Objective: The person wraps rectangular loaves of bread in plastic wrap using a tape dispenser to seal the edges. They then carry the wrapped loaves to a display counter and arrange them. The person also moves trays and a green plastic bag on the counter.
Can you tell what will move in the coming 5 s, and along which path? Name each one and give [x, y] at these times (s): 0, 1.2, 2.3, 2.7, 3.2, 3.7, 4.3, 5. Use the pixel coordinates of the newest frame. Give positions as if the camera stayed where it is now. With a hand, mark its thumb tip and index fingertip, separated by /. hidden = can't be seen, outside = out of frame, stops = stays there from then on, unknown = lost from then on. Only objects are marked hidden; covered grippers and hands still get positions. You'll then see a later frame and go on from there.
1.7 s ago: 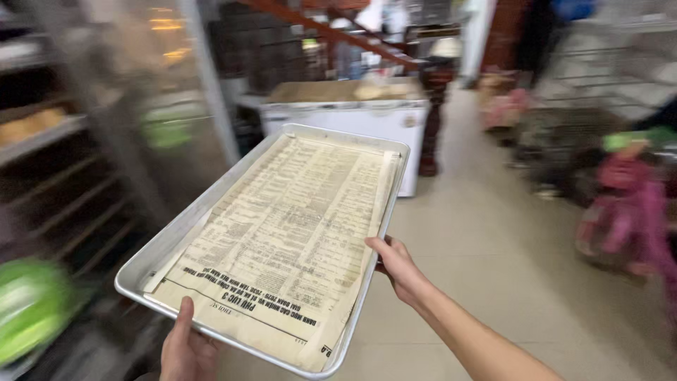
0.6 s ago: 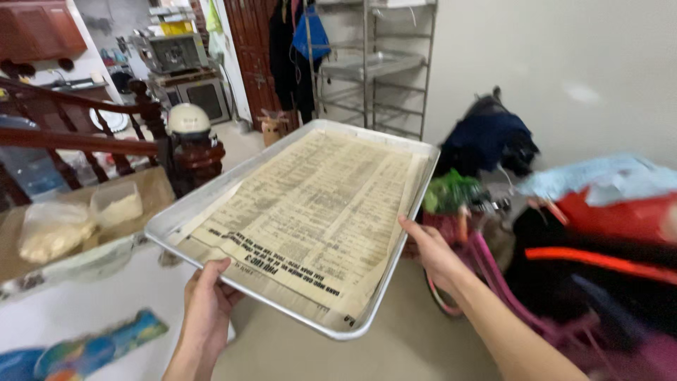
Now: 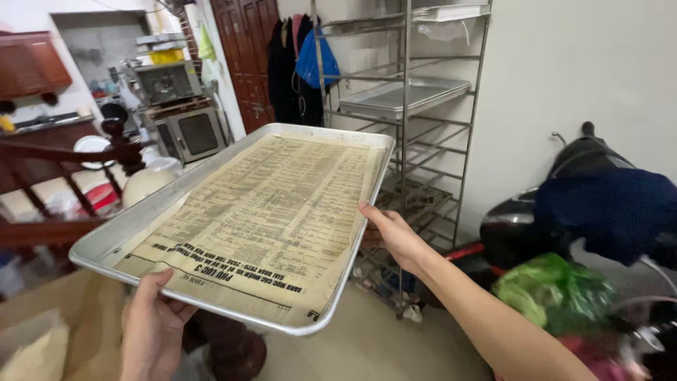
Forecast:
metal baking tray lined with newspaper: [259, 212] [306, 19] [337, 14] hidden hidden hidden hidden hidden
left hand: [165, 276]/[176, 264] [280, 28]/[283, 35] [330, 44]/[328, 57] [363, 83]/[362, 94] [453, 220]/[448, 234] outside unknown
right hand: [363, 203]/[350, 223] [339, 32]/[336, 51] [351, 56]/[353, 68] [385, 127]/[375, 139] [220, 339]/[230, 338] outside unknown

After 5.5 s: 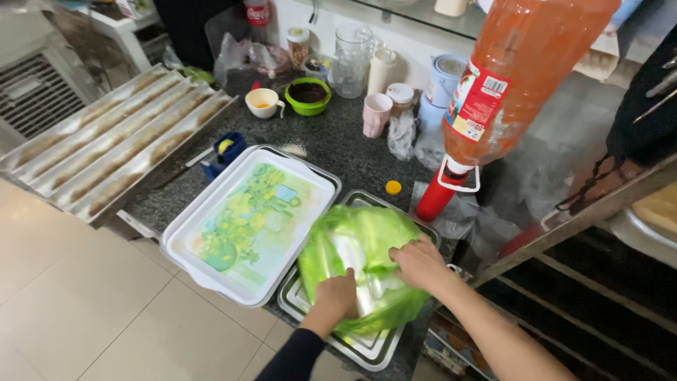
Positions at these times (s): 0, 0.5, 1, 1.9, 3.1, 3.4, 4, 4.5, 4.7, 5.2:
green plastic bag: [365, 270] [349, 243] [355, 259] [336, 285] [321, 279] [302, 272] [305, 291] [313, 313] [313, 321] outside
left hand: [353, 312]/[345, 276] [324, 213]/[332, 184] [399, 231]/[407, 192] [359, 235]/[375, 220] [327, 278]/[313, 287] [295, 329]/[281, 335] [340, 316]/[343, 273] [360, 302]/[357, 282] [336, 276]/[327, 262] [92, 323]/[80, 305]
right hand: [392, 271]/[395, 258] [394, 216]/[405, 217] [403, 217]/[406, 212] [347, 236]/[347, 224] [348, 215]/[364, 225] [353, 210]/[367, 225] [346, 288]/[355, 289] [440, 325]/[446, 325] [425, 302]/[417, 302] [178, 332]/[188, 313]

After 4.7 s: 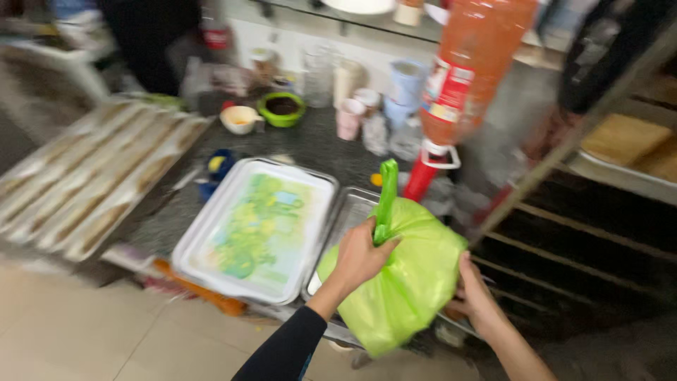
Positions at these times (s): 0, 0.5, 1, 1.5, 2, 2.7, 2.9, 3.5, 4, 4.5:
green plastic bag: [397, 275] [197, 377] outside [105, 292] [124, 243] [124, 243] [124, 243] hidden hidden hidden
blue tape dispenser: [216, 173] [216, 173] [216, 173] [216, 173] [216, 173] [216, 173] [216, 173] [216, 173] [233, 134] [311, 63]
left hand: [397, 239]/[382, 231] [194, 315]/[170, 304] outside/[92, 363] [128, 293]/[114, 276] [147, 283]/[133, 266] [47, 289]/[23, 266] [27, 272]/[1, 240] [211, 180]/[202, 160] [242, 163]/[233, 161] [312, 94]/[305, 94]
right hand: [469, 252]/[452, 260] [253, 323]/[250, 308] [172, 351]/[161, 353] [170, 274]/[154, 272] [165, 221]/[148, 231] [57, 241]/[51, 249] [100, 204]/[97, 208] [294, 136]/[289, 140] [325, 124]/[320, 127] [361, 102]/[356, 105]

